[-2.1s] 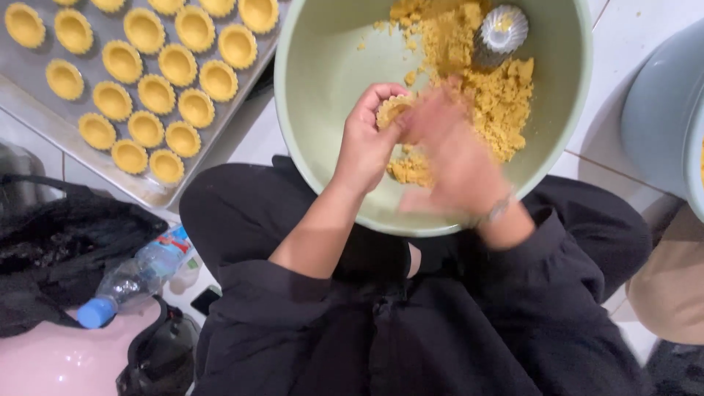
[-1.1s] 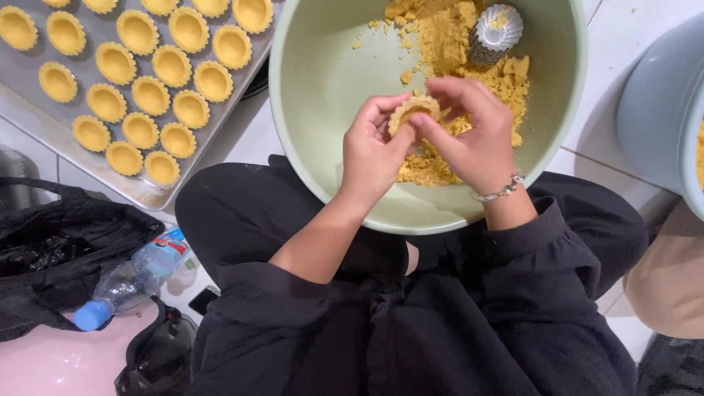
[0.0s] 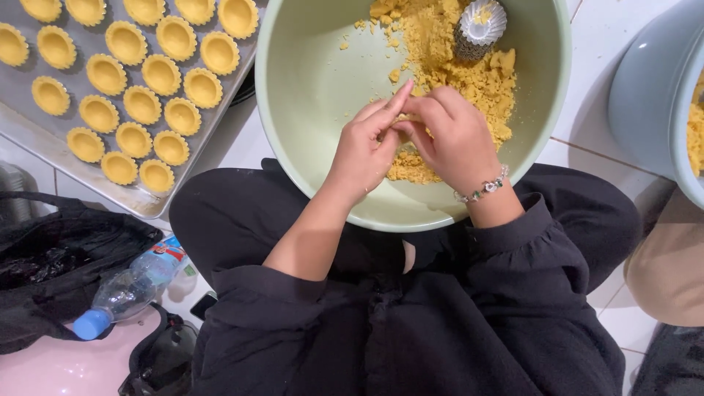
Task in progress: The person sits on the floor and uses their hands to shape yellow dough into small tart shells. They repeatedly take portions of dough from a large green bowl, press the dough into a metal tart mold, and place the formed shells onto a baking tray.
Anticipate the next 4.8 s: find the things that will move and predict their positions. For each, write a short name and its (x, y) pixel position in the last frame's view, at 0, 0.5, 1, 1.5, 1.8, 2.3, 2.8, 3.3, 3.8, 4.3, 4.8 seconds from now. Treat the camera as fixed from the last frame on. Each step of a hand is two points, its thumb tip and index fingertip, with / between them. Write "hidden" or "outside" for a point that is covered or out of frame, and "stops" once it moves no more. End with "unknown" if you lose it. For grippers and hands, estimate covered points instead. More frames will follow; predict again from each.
fluted tart mold lined with yellow dough: (405, 121) (404, 126) (390, 134) (409, 149) (423, 160) (420, 165) (419, 155) (406, 150) (401, 155) (393, 146) (392, 148)
left hand: (395, 128)/(406, 82) (392, 143)/(412, 91) (391, 130)/(406, 108) (398, 180)/(423, 99) (408, 136)/(432, 109) (409, 145)/(435, 104) (384, 121)/(434, 99) (379, 111)/(428, 104) (375, 100)/(426, 134) (357, 100)/(419, 131) (359, 92)/(419, 122)
right hand: (405, 116)/(408, 106) (405, 126)/(411, 115) (394, 158)/(407, 90) (527, 84)/(526, 38) (480, 201)/(448, 78) (445, 211)/(427, 75) (427, 200)/(436, 68) (454, 163)/(392, 97) (387, 137)/(390, 126) (379, 139)/(441, 79) (391, 132)/(388, 123)

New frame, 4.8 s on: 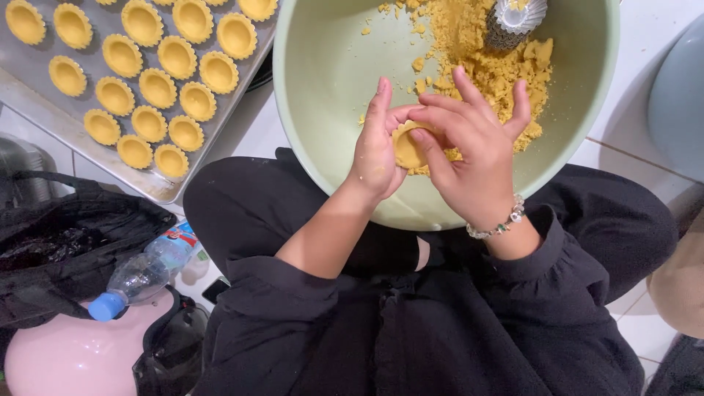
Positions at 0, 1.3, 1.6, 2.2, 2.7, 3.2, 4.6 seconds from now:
right hand: (414, 127)/(412, 118) (410, 100)/(407, 83) (404, 109)/(402, 93) (410, 60)/(398, 38) (411, 122)/(407, 108) (364, 70)/(362, 47) (410, 181)/(410, 167)

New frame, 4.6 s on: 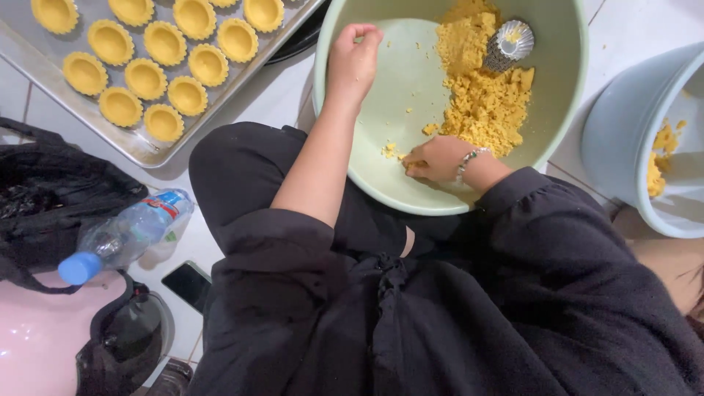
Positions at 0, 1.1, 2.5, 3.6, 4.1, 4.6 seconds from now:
fluted metal tart mold: (515, 40) (515, 40) (515, 40) (425, 96) (426, 106) (424, 103)
portion of yellow dough: (411, 163) (428, 96) (429, 130) (492, 94) (444, 98) (441, 94)
left hand: (375, 33)/(377, 32) (402, 53)/(407, 41) (400, 60)/(443, 49) (440, 85)/(447, 69) (444, 110)/(450, 76) (438, 102)/(435, 77)
right hand: (408, 172)/(405, 161) (426, 101)/(441, 62) (428, 146)/(458, 73) (484, 107)/(511, 72) (458, 109)/(469, 71) (458, 99)/(461, 76)

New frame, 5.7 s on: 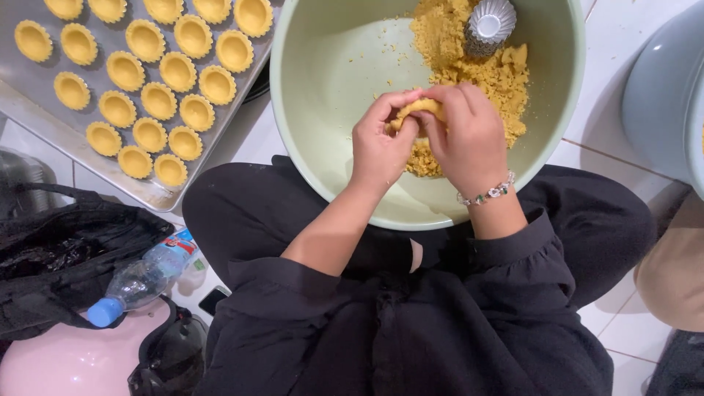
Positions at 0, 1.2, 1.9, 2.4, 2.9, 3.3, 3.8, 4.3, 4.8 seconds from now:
fluted metal tart mold: (419, 119) (418, 121) (420, 119) (424, 123) (416, 128) (392, 126) (394, 127) (397, 122) (400, 121)
portion of yellow dough: (419, 112) (417, 114) (418, 112) (423, 117) (414, 122) (394, 124) (397, 126) (400, 122) (402, 122)
left hand: (415, 115)/(416, 94) (414, 118)/(416, 93) (417, 120)/(419, 91) (413, 124)/(423, 96) (410, 128)/(421, 101) (395, 119)/(399, 92) (401, 119)/(404, 97) (413, 113)/(408, 86) (415, 110)/(410, 87)
right hand: (423, 102)/(430, 91) (422, 104)/(428, 94) (428, 100)/(434, 96) (425, 108)/(432, 99) (413, 118)/(426, 106) (382, 244)/(362, 158) (379, 232)/(363, 148) (379, 231)/(373, 146) (376, 231)/(370, 168)

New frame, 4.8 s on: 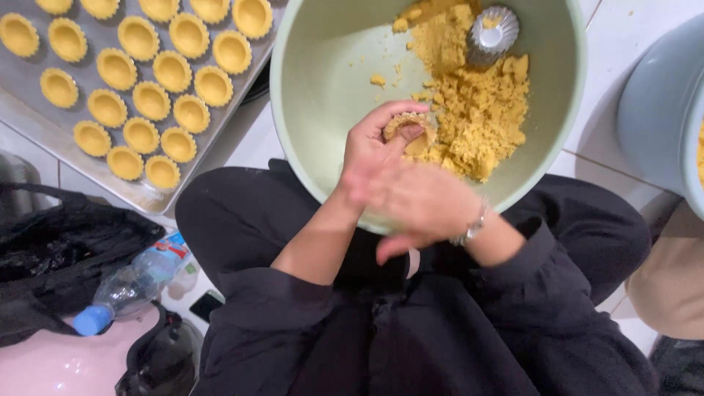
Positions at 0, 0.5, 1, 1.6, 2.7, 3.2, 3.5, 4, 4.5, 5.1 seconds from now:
fluted metal tart mold: (409, 132) (403, 133) (404, 127) (393, 113) (390, 112) (420, 123) (424, 127) (424, 130) (426, 124) (422, 124)
portion of yellow dough: (409, 132) (403, 133) (404, 127) (393, 113) (390, 112) (420, 121) (424, 125) (425, 127) (427, 121) (422, 121)
left hand: (422, 120)/(419, 96) (412, 124)/(415, 106) (417, 119)/(417, 102) (410, 110)/(405, 96) (404, 110)/(398, 88) (415, 133)/(417, 98) (413, 133)/(422, 91) (417, 134)/(428, 88) (414, 129)/(417, 83) (415, 135)/(416, 88)
right hand: (380, 242)/(375, 178) (382, 233)/(372, 164) (381, 239)/(368, 166) (393, 203)/(406, 112) (395, 197)/(404, 115) (422, 115)/(423, 102) (418, 121)/(428, 111) (423, 126)/(426, 113) (426, 118)/(432, 104) (419, 120)/(427, 106)

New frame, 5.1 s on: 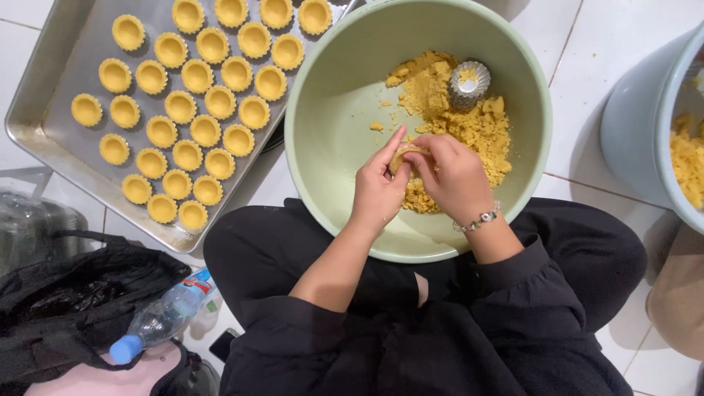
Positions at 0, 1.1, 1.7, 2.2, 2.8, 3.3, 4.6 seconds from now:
fluted metal tart mold: (410, 158) (412, 171) (405, 180) (425, 191) (421, 194) (419, 196) (402, 183)
portion of yellow dough: (410, 156) (412, 169) (405, 180) (425, 191) (421, 194) (419, 196) (402, 183)
left hand: (405, 168)/(402, 129) (403, 176)/(413, 138) (373, 145)/(418, 127) (417, 175)/(434, 147) (409, 172)/(428, 139) (397, 165)/(431, 134) (366, 155)/(413, 160)
right hand: (408, 155)/(412, 143) (408, 165)/(415, 153) (428, 215)/(422, 123) (436, 215)/(445, 119) (417, 208)/(421, 129) (442, 216)/(425, 120) (429, 169)/(412, 148)

